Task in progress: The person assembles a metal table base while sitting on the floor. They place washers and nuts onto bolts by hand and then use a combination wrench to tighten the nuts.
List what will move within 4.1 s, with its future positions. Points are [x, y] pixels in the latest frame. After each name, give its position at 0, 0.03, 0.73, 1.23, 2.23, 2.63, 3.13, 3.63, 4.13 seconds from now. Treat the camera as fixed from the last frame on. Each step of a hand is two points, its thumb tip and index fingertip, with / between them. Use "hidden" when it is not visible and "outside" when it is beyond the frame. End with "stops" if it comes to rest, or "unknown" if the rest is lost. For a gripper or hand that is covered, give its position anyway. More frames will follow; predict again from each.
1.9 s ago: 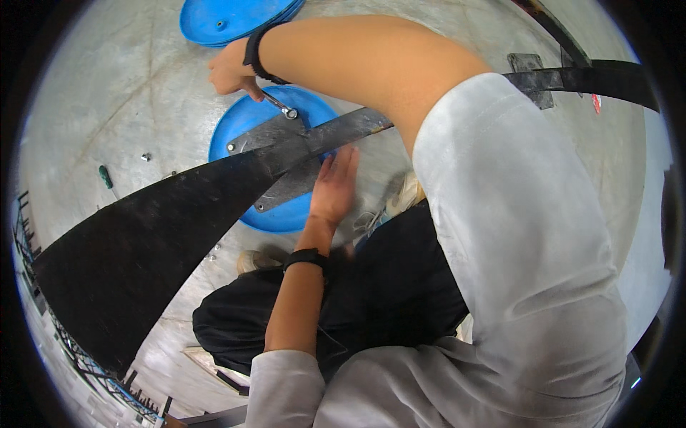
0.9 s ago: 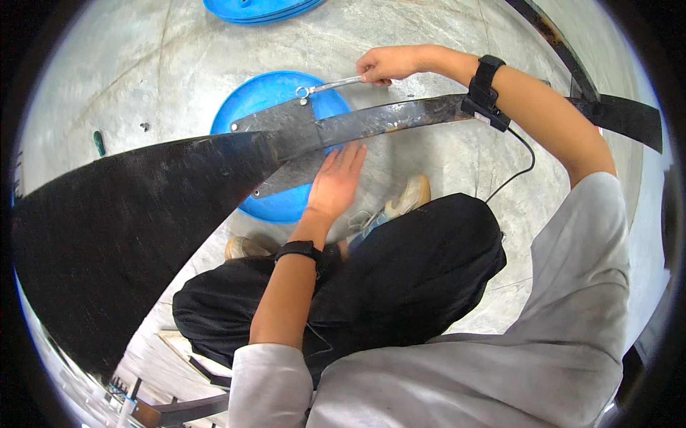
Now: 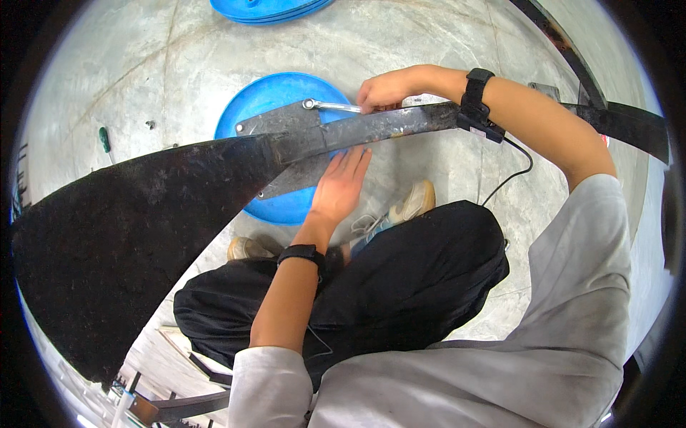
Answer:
silver combination wrench: [343, 107] [342, 108] [331, 80] [277, 120] [271, 107] hidden hidden hidden hidden
left hand: [354, 179]/[367, 152] [354, 179]/[366, 152] [354, 179]/[367, 151] [362, 179]/[372, 156] [231, 178]/[225, 184] [244, 158]/[219, 157] [223, 181]/[216, 180] [248, 168]/[231, 173] [242, 166]/[222, 176]
right hand: [366, 114]/[373, 120] [365, 115]/[371, 121] [355, 75]/[374, 74] [259, 134]/[245, 131] [304, 94]/[299, 92] unknown

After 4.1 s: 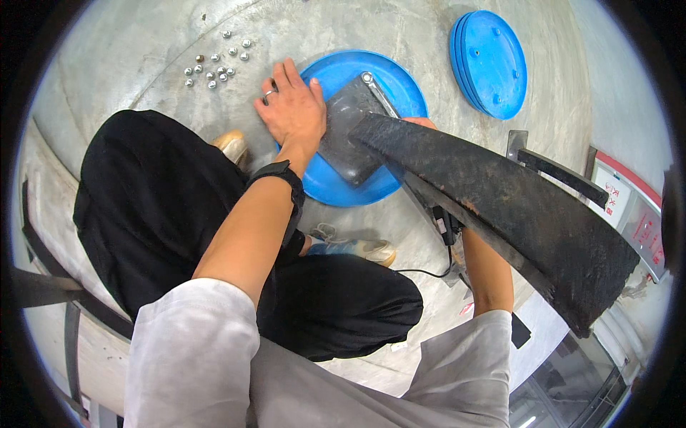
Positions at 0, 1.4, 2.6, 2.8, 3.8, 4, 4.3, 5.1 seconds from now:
silver combination wrench: hidden [410, 81] [387, 24] [417, 31] [401, 113] [395, 114] [402, 111] [395, 44]
left hand: [312, 82]/[288, 63] [323, 87]/[305, 66] [326, 87]/[311, 65] [328, 88]/[313, 65] unknown

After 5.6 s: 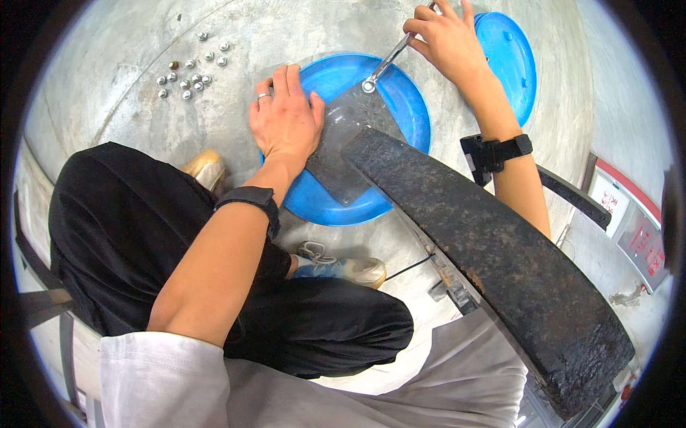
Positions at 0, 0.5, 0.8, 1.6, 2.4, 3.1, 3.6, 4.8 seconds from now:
silver combination wrench: [397, 50] [396, 46] [407, 93] [397, 115] [363, 48] [417, 106] [387, 120] [411, 68]
right hand: [420, 35]/[417, 30] [430, 57]/[442, 63] [434, 116]/[437, 131] [416, 140]/[420, 149] [406, 22]/[402, 14] [445, 141]/[440, 157] [413, 158]/[414, 171] [453, 57]/[452, 63]

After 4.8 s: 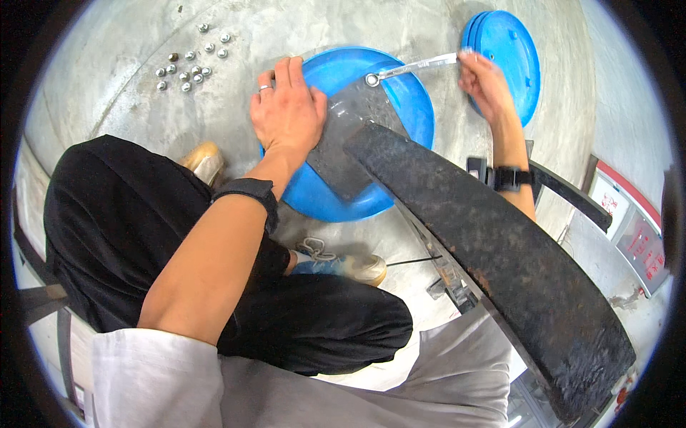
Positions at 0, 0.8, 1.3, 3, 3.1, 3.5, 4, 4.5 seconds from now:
silver combination wrench: [419, 65] [434, 91] [396, 117] [438, 78] [439, 82] [423, 111] [411, 117] [397, 119]
right hand: [461, 57]/[460, 62] [459, 136]/[452, 123] [418, 161]/[411, 156] [496, 75]/[491, 70] [501, 90]/[496, 85] [455, 146]/[456, 145] [446, 157]/[447, 156] [416, 172]/[412, 164]

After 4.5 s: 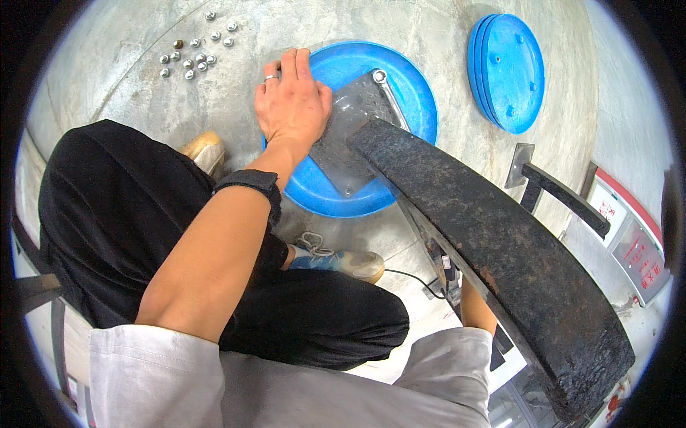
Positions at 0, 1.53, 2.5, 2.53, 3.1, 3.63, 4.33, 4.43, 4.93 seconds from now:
silver combination wrench: [399, 114] [426, 91] [399, 115] [396, 114] [428, 55] [419, 43] [397, 33] [394, 31] [323, 39]
right hand: [416, 168]/[412, 161] [461, 131]/[457, 123] [408, 162]/[401, 154] [407, 160]/[400, 152] [465, 40]/[462, 41] [458, 22]/[445, 16] outside [404, 2]/outside [331, 54]/[321, 42]

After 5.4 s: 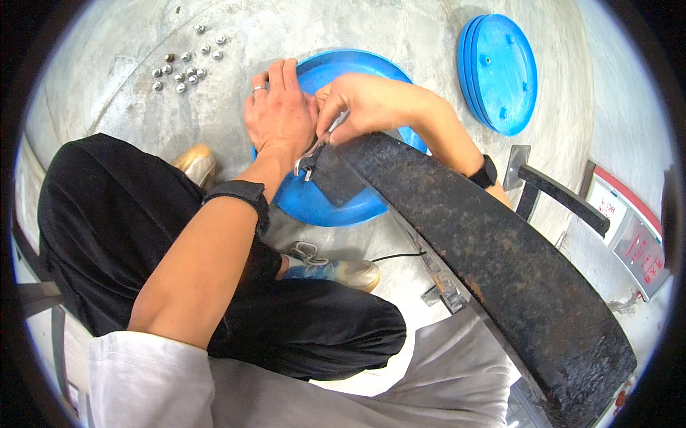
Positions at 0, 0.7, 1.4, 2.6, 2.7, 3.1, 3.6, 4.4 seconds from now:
silver combination wrench: [330, 129] [438, 75] [422, 101] [401, 44] [387, 40] [311, 90] [336, 142] [364, 66]
right hand: [338, 144]/[327, 139] [441, 53]/[432, 53] [456, 109]/[447, 107] [421, 29]/[406, 20] [405, 18]/[391, 17] [312, 92]/[298, 77] [337, 157]/[326, 147] [378, 78]/[370, 77]

